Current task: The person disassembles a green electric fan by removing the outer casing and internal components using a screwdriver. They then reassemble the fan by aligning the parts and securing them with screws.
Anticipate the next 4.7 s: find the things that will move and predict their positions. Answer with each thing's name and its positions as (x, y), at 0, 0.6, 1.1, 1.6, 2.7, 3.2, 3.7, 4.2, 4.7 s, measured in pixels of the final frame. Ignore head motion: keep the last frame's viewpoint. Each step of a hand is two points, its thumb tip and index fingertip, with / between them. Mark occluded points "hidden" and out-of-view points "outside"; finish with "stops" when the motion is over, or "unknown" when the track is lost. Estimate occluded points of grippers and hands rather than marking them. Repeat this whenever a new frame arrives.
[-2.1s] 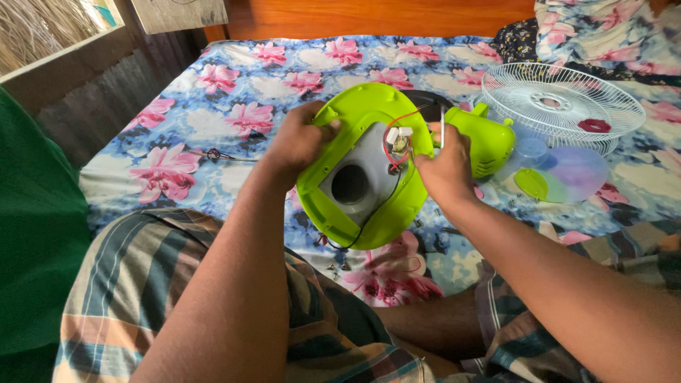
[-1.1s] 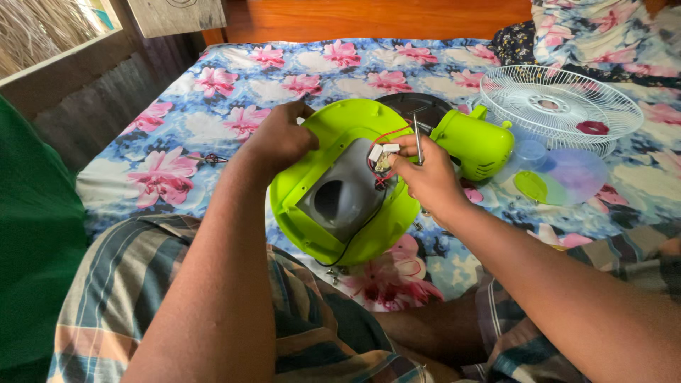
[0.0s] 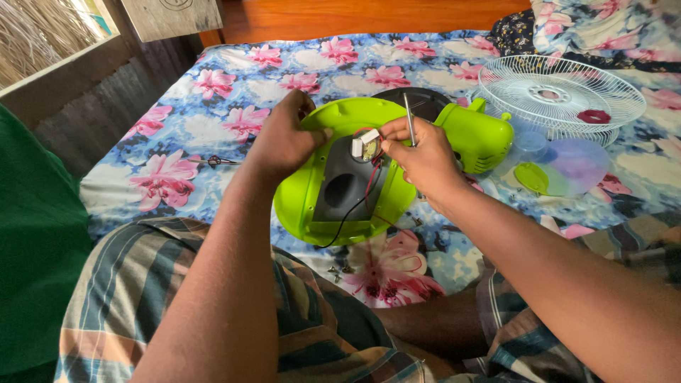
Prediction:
green plastic fan base shell: (346, 172) (335, 181) (334, 182) (336, 186) (339, 187) (344, 188) (348, 188) stops
gray fan stand column with switch: (349, 178) (335, 188) (335, 190) (337, 193) (338, 194) (340, 193) stops
silver screwdriver: (410, 123) (417, 142) (387, 147) (403, 150) (403, 155) (394, 149) (398, 150) (399, 137) (430, 155)
left hand: (330, 131)/(314, 113) (329, 137)/(321, 122) (329, 147)/(314, 115) (332, 151)/(325, 132) (337, 147)/(331, 130) (341, 144)/(335, 125) (349, 140)/(336, 122) (362, 136)/(346, 127) (356, 137)/(342, 134)
right hand: (384, 146)/(384, 138) (413, 138)/(400, 123) (402, 153)/(384, 143) (410, 145)/(390, 149) (407, 148)/(422, 167) (396, 161)/(411, 157) (411, 159)/(416, 159) (394, 155)/(402, 163) (413, 156)/(410, 164)

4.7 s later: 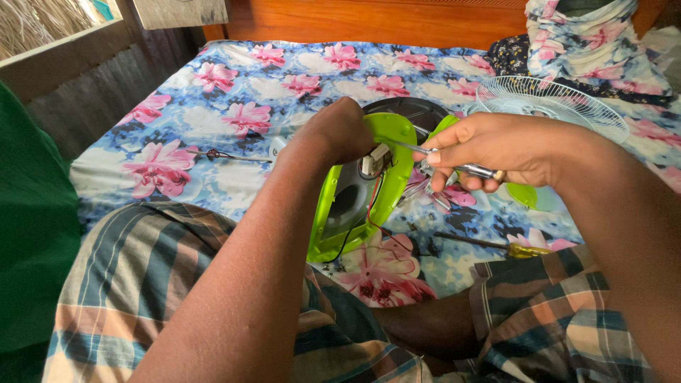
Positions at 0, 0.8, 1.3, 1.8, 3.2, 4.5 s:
green plastic fan base shell: (360, 188) (360, 188) (377, 195) (391, 198) stops
gray fan stand column with switch: (351, 194) (351, 192) (359, 197) (303, 154) stops
silver screwdriver: (442, 157) (417, 154) (426, 124) (424, 119) (449, 141) (453, 145)
left hand: (369, 136)/(354, 131) (368, 136)/(351, 127) (405, 145)/(377, 138) (423, 150)/(399, 141) (435, 157)/(407, 145) (427, 158)/(407, 143)
right hand: (426, 157)/(421, 166) (424, 177)/(420, 155) (412, 144)/(407, 152) (414, 152)/(423, 158) (427, 153)/(430, 156) (432, 152)/(425, 159)

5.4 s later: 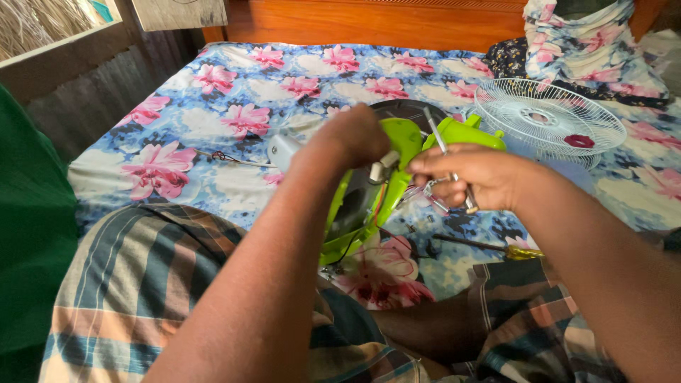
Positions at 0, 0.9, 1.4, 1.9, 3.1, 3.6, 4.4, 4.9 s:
green plastic fan base shell: (370, 194) (344, 188) (362, 184) (375, 182) (405, 149) (412, 133) (432, 89) (453, 79)
gray fan stand column with switch: (355, 202) (342, 196) (363, 193) (343, 171) (277, 113) (289, 125) (308, 76) (293, 96)
silver screwdriver: (447, 155) (434, 132) (445, 135) (457, 129) (507, 106) (508, 124) (531, 112) (567, 87)
left hand: (380, 138)/(366, 135) (350, 150)/(342, 145) (365, 166)/(380, 155) (346, 150)/(362, 135) (237, 109)/(219, 73) (250, 109)/(230, 76) (273, 35)/outside (244, 52)/(218, 15)
right hand: (420, 167)/(420, 173) (418, 159)/(410, 128) (420, 135)/(421, 129) (436, 129)/(437, 121) (477, 126)/(491, 106) (477, 116)/(486, 112) (506, 92)/(513, 93) (536, 68)/(544, 67)

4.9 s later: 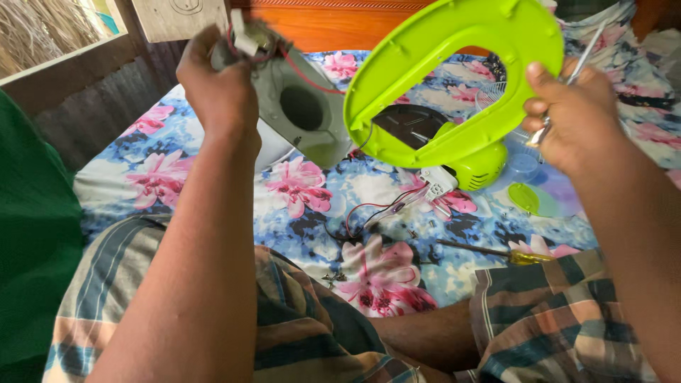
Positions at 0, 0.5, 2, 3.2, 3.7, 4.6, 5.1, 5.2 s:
green plastic fan base shell: (452, 81) (424, 144) (414, 146) (413, 137) (395, 133) (424, 50) (505, 95) (504, 123)
gray fan stand column with switch: (294, 101) (313, 147) (285, 163) (285, 163) (285, 163) (285, 163) (300, 155) (300, 154)
silver screwdriver: (566, 87) (502, 173) (468, 189) (473, 185) (458, 188) (501, 132) (602, 111) (612, 97)
white cable with wire ends: (277, 162) (308, 177) (303, 95) (366, 110) (405, 101) (415, 274) stops
left hand: (246, 59)/(221, 25) (294, 94)/(282, 76) (368, 145)/(365, 143) (312, 152)/(309, 151) (365, 153)/(364, 151) (284, 74)/(298, 90) (348, 157)/(330, 169) (348, 148)/(320, 158)
right hand: (535, 68)/(542, 67) (485, 142)/(490, 154) (468, 156)/(468, 167) (471, 152)/(473, 164) (455, 152)/(458, 167) (498, 88)/(508, 109) (582, 80)/(591, 91) (574, 89)/(592, 94)

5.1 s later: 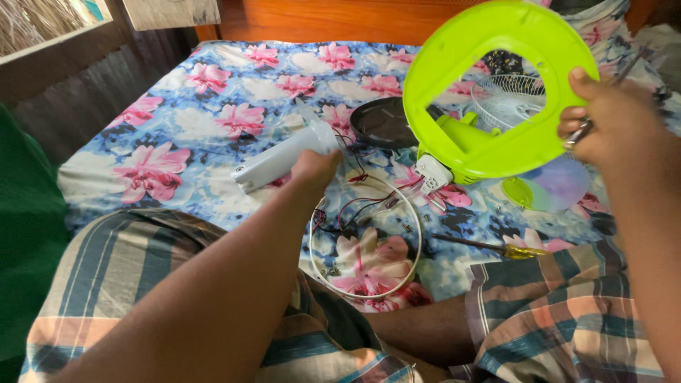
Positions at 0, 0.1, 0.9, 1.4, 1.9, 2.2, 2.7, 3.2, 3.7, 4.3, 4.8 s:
green plastic fan base shell: (500, 90) (500, 119) (502, 176) (471, 206) (457, 219) (457, 219) (457, 219) (457, 219) (454, 219) (418, 106) (384, 108)
gray fan stand column with switch: (289, 152) (289, 152) (306, 116) (282, 8) (283, 11) (283, 13) (273, 24) (281, 78) (285, 92) (265, 95) (283, 105)
silver screwdriver: (596, 106) (603, 92) (569, 132) (540, 169) (460, 171) (351, 249) (344, 195) (373, 158) (514, 167) (496, 131) (399, 189)
white cable with wire ends: (410, 272) (410, 272) (410, 272) (395, 248) (380, 249) (378, 220) (356, 171) (318, 193) stops
left hand: (339, 155)/(320, 167) (339, 145)/(311, 155) (304, 115)/(312, 119) (247, 55)/(261, 16) (248, 51)/(265, 17) (248, 53)/(262, 20) (243, 56)/(259, 30) (271, 109)/(273, 82) (277, 123)/(285, 117) (265, 124)/(270, 121) (274, 128)/(278, 123)
right hand: (576, 76)/(585, 86) (568, 84)/(586, 89) (552, 131)/(557, 139) (520, 168)/(527, 176) (451, 173)/(448, 171) (370, 278)/(373, 255) (350, 199)/(357, 194) (382, 177)/(381, 171) (493, 177)/(497, 180) (482, 117)/(479, 123) (414, 173)/(403, 164)

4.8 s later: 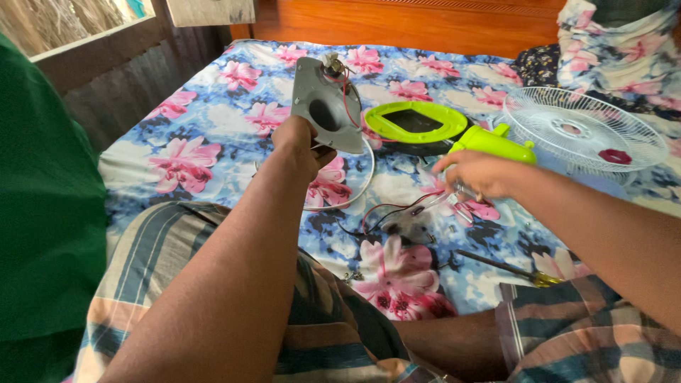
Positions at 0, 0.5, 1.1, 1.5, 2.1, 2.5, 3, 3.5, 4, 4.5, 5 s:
gray fan stand column with switch: (325, 106) (346, 133) (351, 104) (394, 92) (360, 114) (342, 113) (347, 113) (345, 113) (356, 111) (347, 111) (350, 117)
silver screwdriver: (442, 198) (476, 234) stops
purple toothbrush: (417, 212) (433, 199) (445, 153) (461, 133) (446, 146) (432, 150) (429, 157) (437, 157) (422, 159) (381, 195) (410, 176)
left hand: (314, 129)/(317, 125) (329, 146)/(332, 148) (329, 133)/(337, 133) (370, 136)/(379, 131) (350, 115)/(371, 108) (327, 107)/(352, 99) (339, 115)/(359, 106) (341, 121)/(360, 112) (343, 114)/(366, 109) (336, 108)/(361, 105) (341, 106)/(365, 102)
right hand: (448, 182)/(436, 172) (466, 196)/(453, 186) (443, 166)/(442, 157) (439, 139)/(438, 135) (437, 146)/(428, 151) (446, 164)/(438, 168) (438, 167)/(440, 167) (447, 170)/(451, 166) (440, 174)/(435, 166) (408, 201)/(399, 214) (418, 193)/(414, 199)

